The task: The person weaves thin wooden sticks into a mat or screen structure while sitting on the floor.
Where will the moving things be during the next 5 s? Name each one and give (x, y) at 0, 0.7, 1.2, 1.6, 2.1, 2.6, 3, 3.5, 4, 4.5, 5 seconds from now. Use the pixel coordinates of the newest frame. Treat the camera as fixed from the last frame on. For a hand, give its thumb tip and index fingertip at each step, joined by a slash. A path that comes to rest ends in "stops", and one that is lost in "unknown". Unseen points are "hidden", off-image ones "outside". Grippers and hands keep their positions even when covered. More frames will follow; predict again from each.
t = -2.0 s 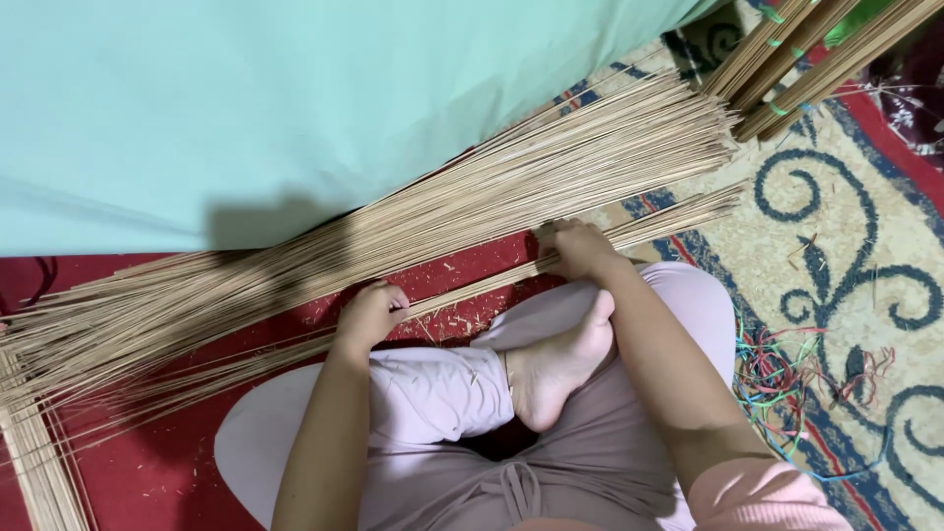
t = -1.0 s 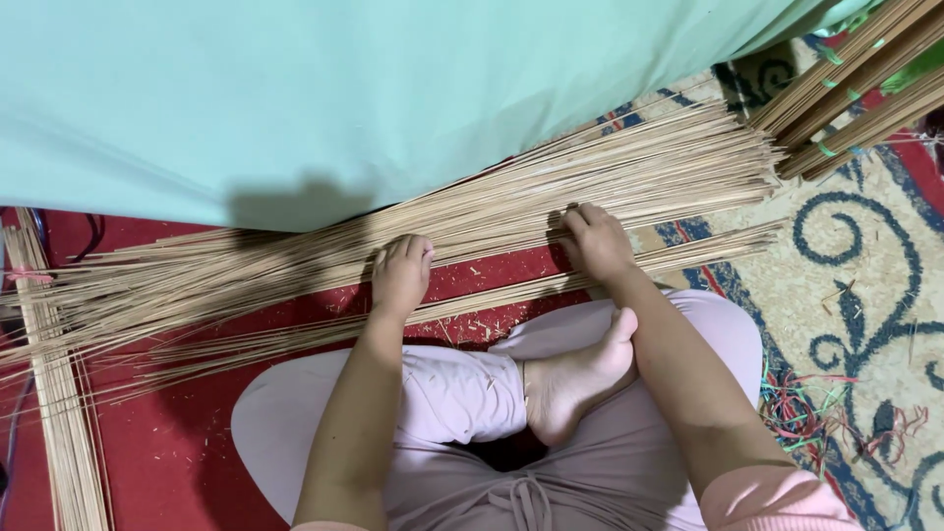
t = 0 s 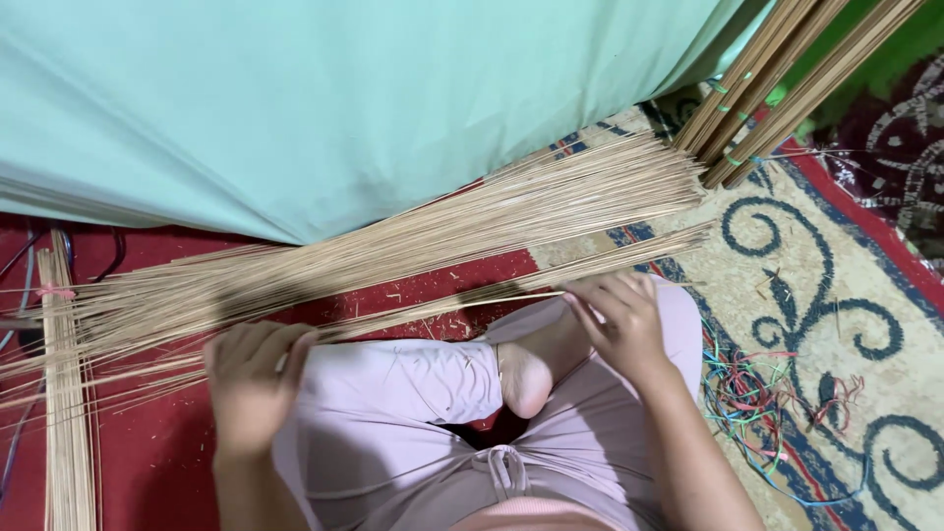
thin wooden stick: (361, 324) (314, 385) (275, 432) (299, 390) (324, 394) (277, 402) (303, 381) (285, 404) (314, 368) (353, 374) (356, 389)
left hand: (311, 333)/(311, 336) (385, 367)/(380, 364) (506, 356)/(495, 360) (439, 362)/(430, 371) (439, 375)/(434, 373) (475, 362)/(460, 377) (425, 355)/(410, 361) (447, 364)/(422, 370) (413, 353)/(404, 346) (466, 353)/(428, 364) (453, 373)/(441, 373)
right hand: (565, 299)/(561, 288) (619, 319)/(618, 315) (522, 357)/(521, 347) (604, 334)/(608, 336) (573, 350)/(564, 339) (521, 368)/(516, 357) (590, 334)/(590, 327) (530, 353)/(530, 348) (559, 333)/(558, 325) (532, 345)/(533, 339) (538, 356)/(536, 352)

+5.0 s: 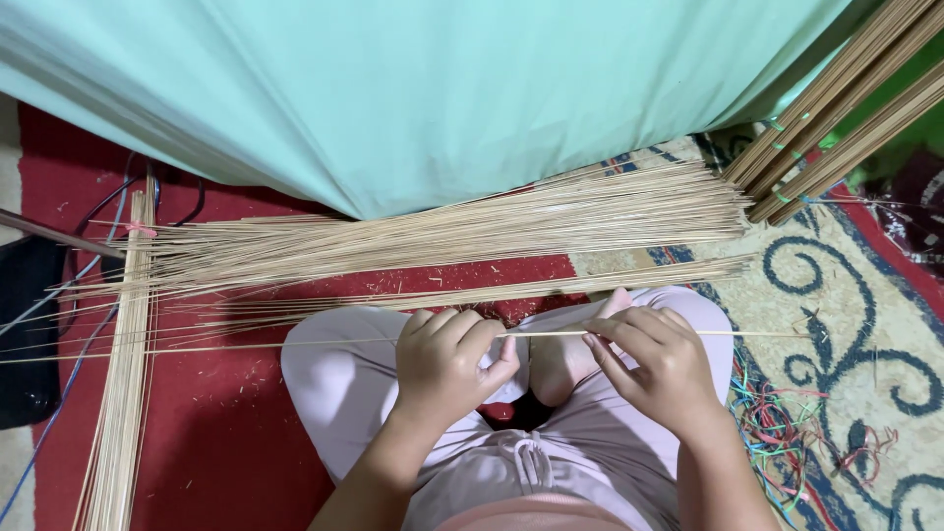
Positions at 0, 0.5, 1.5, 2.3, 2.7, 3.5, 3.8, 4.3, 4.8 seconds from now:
thin wooden stick: (420, 338) (420, 345) (409, 275) (403, 315) (408, 346) (499, 345) (522, 318) (539, 340) (560, 323)
left hand: (509, 337)/(499, 335) (497, 346)/(496, 353) (511, 280)/(509, 284) (523, 320)/(509, 326) (523, 340)/(514, 340) (425, 354)/(427, 356) (405, 331)/(404, 331) (439, 347)/(436, 346) (404, 335)/(405, 336)
right hand: (588, 334)/(587, 330) (585, 349)/(576, 335) (536, 278)/(534, 275) (533, 325)/(532, 315) (556, 343)/(553, 336) (656, 346)/(651, 339) (647, 324)/(644, 319) (595, 350)/(592, 339) (612, 333)/(614, 324)

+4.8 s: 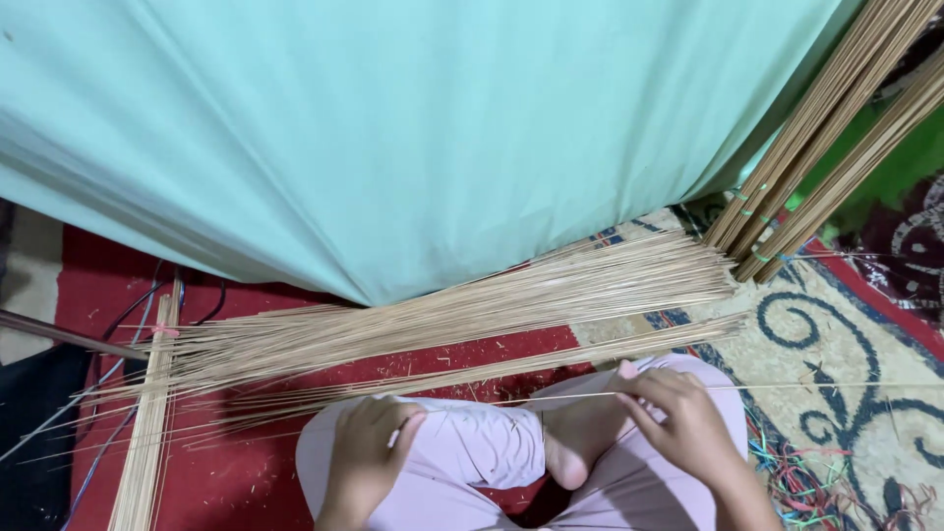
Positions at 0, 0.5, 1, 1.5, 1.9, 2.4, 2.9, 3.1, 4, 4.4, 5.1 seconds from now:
thin wooden stick: (568, 397) (560, 398) (545, 376) (533, 361) (534, 348) (527, 353) (535, 377) (530, 387) (526, 395) (524, 401) (519, 401)
left hand: (418, 420)/(419, 421) (539, 400)/(532, 401) (490, 375)/(482, 374) (521, 358)/(513, 366) (486, 356)/(492, 353) (512, 353)/(513, 350) (499, 373)/(496, 379) (491, 382)/(486, 393) (482, 397)/(474, 402) (474, 400)/(463, 408) (452, 394)/(445, 417)
right hand: (619, 404)/(620, 395) (553, 410)/(543, 398) (571, 386)/(573, 383) (543, 369)/(542, 362) (558, 349)/(555, 339) (552, 360)/(544, 345) (566, 379)/(557, 376) (575, 380)/(568, 382) (616, 379)/(619, 382) (607, 390)/(612, 392) (597, 390)/(596, 401)

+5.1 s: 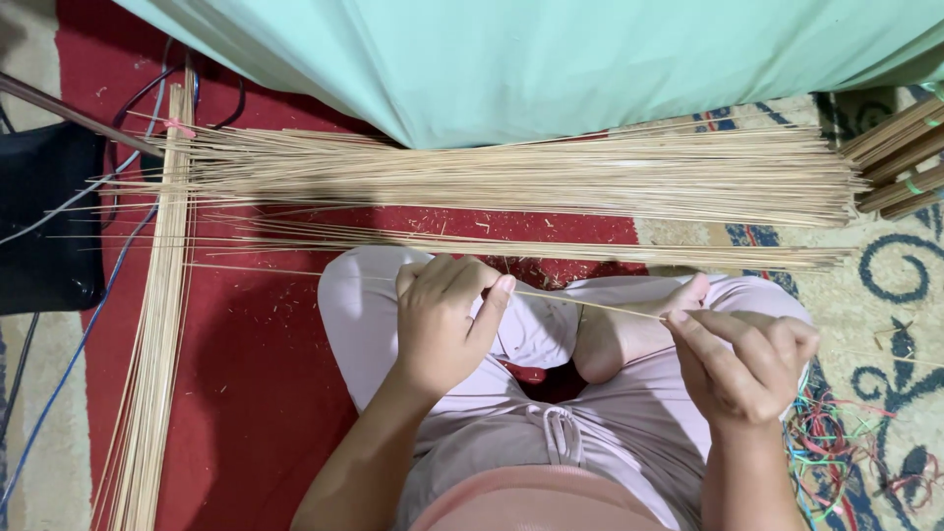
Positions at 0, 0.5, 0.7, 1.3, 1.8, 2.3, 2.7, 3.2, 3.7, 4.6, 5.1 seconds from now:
thin wooden stick: (583, 302) (591, 302) (591, 305) (485, 287) (472, 247) (528, 264) (559, 287) (594, 283) (609, 312) (585, 303) (592, 304)
left hand: (504, 277)/(490, 300) (560, 300)/(528, 294) (611, 306)/(570, 316) (572, 305)/(559, 289) (398, 245)/(400, 247) (438, 260)/(438, 263) (519, 291)/(519, 285) (496, 274)/(496, 274) (600, 331)/(567, 306) (584, 308)/(555, 301) (529, 302)/(499, 299)
right hand: (680, 311)/(676, 323) (655, 318)/(643, 317) (624, 316)/(613, 305) (601, 298)/(591, 282) (768, 287)/(767, 278) (739, 294)/(744, 284) (683, 300)/(676, 298) (748, 303)/(747, 299) (670, 322)/(659, 313) (647, 312)/(642, 300) (668, 313)/(667, 312)

